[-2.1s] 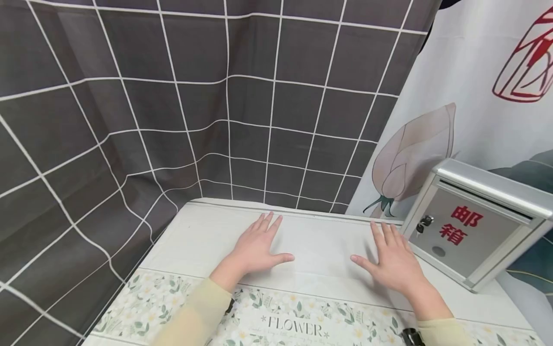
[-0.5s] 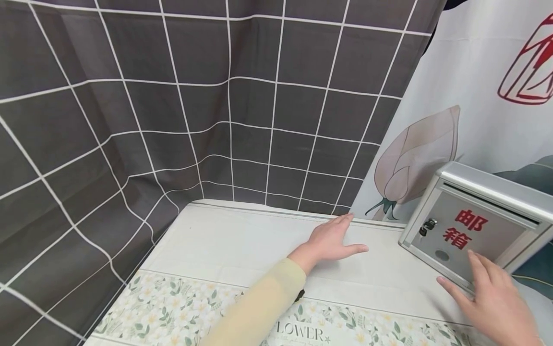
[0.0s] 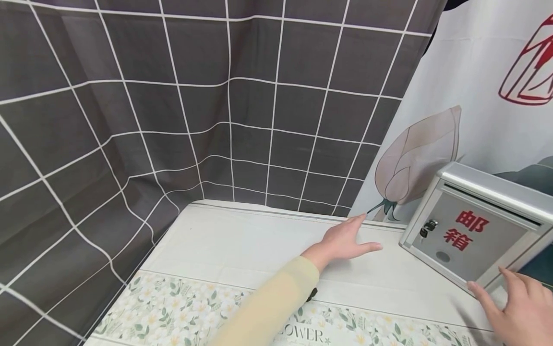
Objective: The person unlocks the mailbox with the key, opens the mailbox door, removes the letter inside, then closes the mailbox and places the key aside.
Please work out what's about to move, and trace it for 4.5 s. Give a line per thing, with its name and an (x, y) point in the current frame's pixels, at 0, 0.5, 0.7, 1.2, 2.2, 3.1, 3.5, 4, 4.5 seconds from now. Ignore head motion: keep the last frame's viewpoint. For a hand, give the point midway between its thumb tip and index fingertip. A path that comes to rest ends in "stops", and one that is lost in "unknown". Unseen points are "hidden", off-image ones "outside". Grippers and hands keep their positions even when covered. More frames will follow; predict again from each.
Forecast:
silver metal mailbox: (478, 227) (478, 227) (478, 227) (478, 227) (478, 227) (470, 234) (464, 236) (441, 233) (407, 225)
left hand: (378, 229) (386, 228) (388, 227) (395, 227) (402, 228) (404, 228) (407, 230) (389, 227) (361, 223)

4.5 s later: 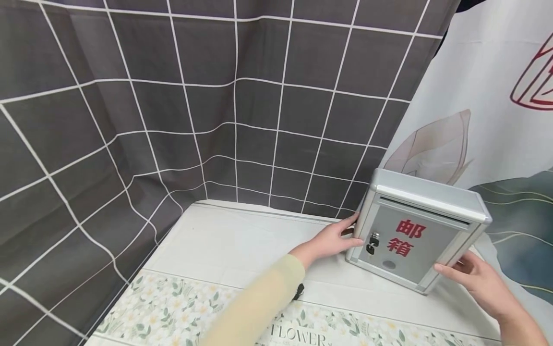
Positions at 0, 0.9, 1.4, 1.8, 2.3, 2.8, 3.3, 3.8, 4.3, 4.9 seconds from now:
silver metal mailbox: (413, 231) (358, 222) (334, 220) (320, 219) stops
left hand: (366, 227) (316, 223) (296, 222) (285, 223) stops
right hand: (444, 258) (386, 243) (363, 243) (354, 247) (349, 243) (351, 250) (355, 240) (359, 235) (347, 246) (316, 248)

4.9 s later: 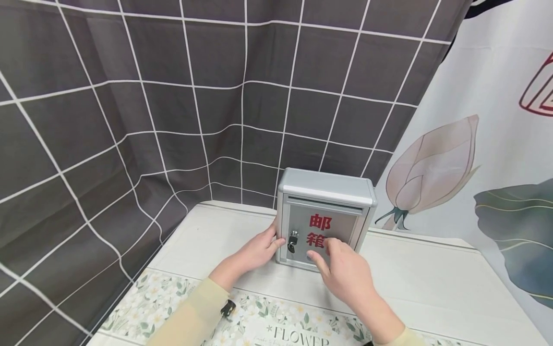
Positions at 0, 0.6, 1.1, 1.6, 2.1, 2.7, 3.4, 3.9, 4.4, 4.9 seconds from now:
right hand: (321, 251) (299, 246) (294, 245) (295, 243) (297, 246) (297, 246) (296, 246) (295, 245) (292, 246) (291, 245)

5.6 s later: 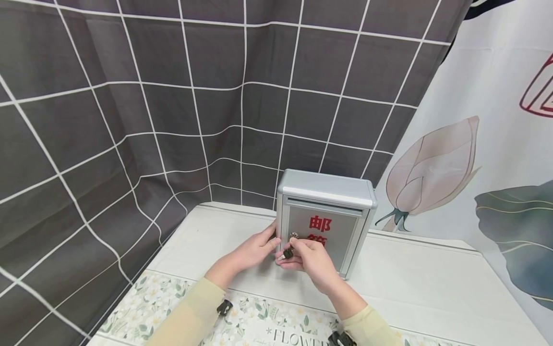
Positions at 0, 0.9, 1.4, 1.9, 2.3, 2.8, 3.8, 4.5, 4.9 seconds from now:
black-headed keys on a ring: (289, 252) (290, 258) (293, 271) (302, 284) (313, 295) (329, 307) (358, 318) (371, 322) (372, 322)
right hand: (289, 246) (289, 255) (293, 268) (301, 284) (314, 295) (330, 307) (358, 321) (376, 324) (376, 323)

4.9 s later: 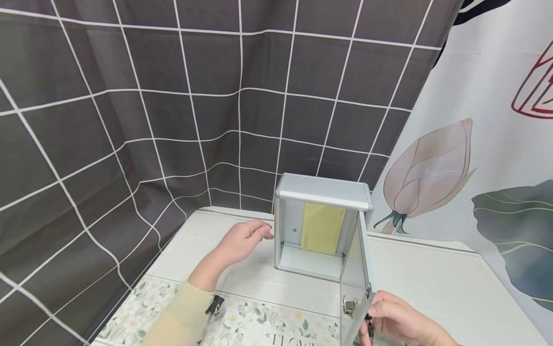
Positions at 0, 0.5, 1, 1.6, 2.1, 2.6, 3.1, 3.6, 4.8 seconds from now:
yellow envelope: (322, 228) (322, 228) (322, 228) (322, 228) (329, 225) (332, 227) (332, 228) (335, 231) (325, 238)
left hand: (275, 229) (286, 237) (303, 240) (311, 228) (314, 227) (323, 229) (324, 229) (332, 233) (320, 241)

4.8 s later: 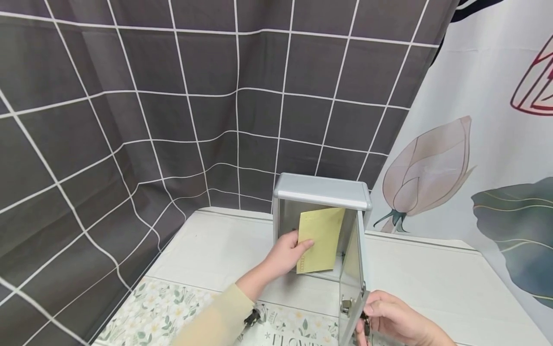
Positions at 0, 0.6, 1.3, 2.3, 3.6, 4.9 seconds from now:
yellow envelope: (319, 240) (299, 246) (270, 241) (231, 234) (220, 252) (220, 256)
left hand: (319, 241) (298, 244) (268, 240) (230, 232) (217, 243) (202, 254)

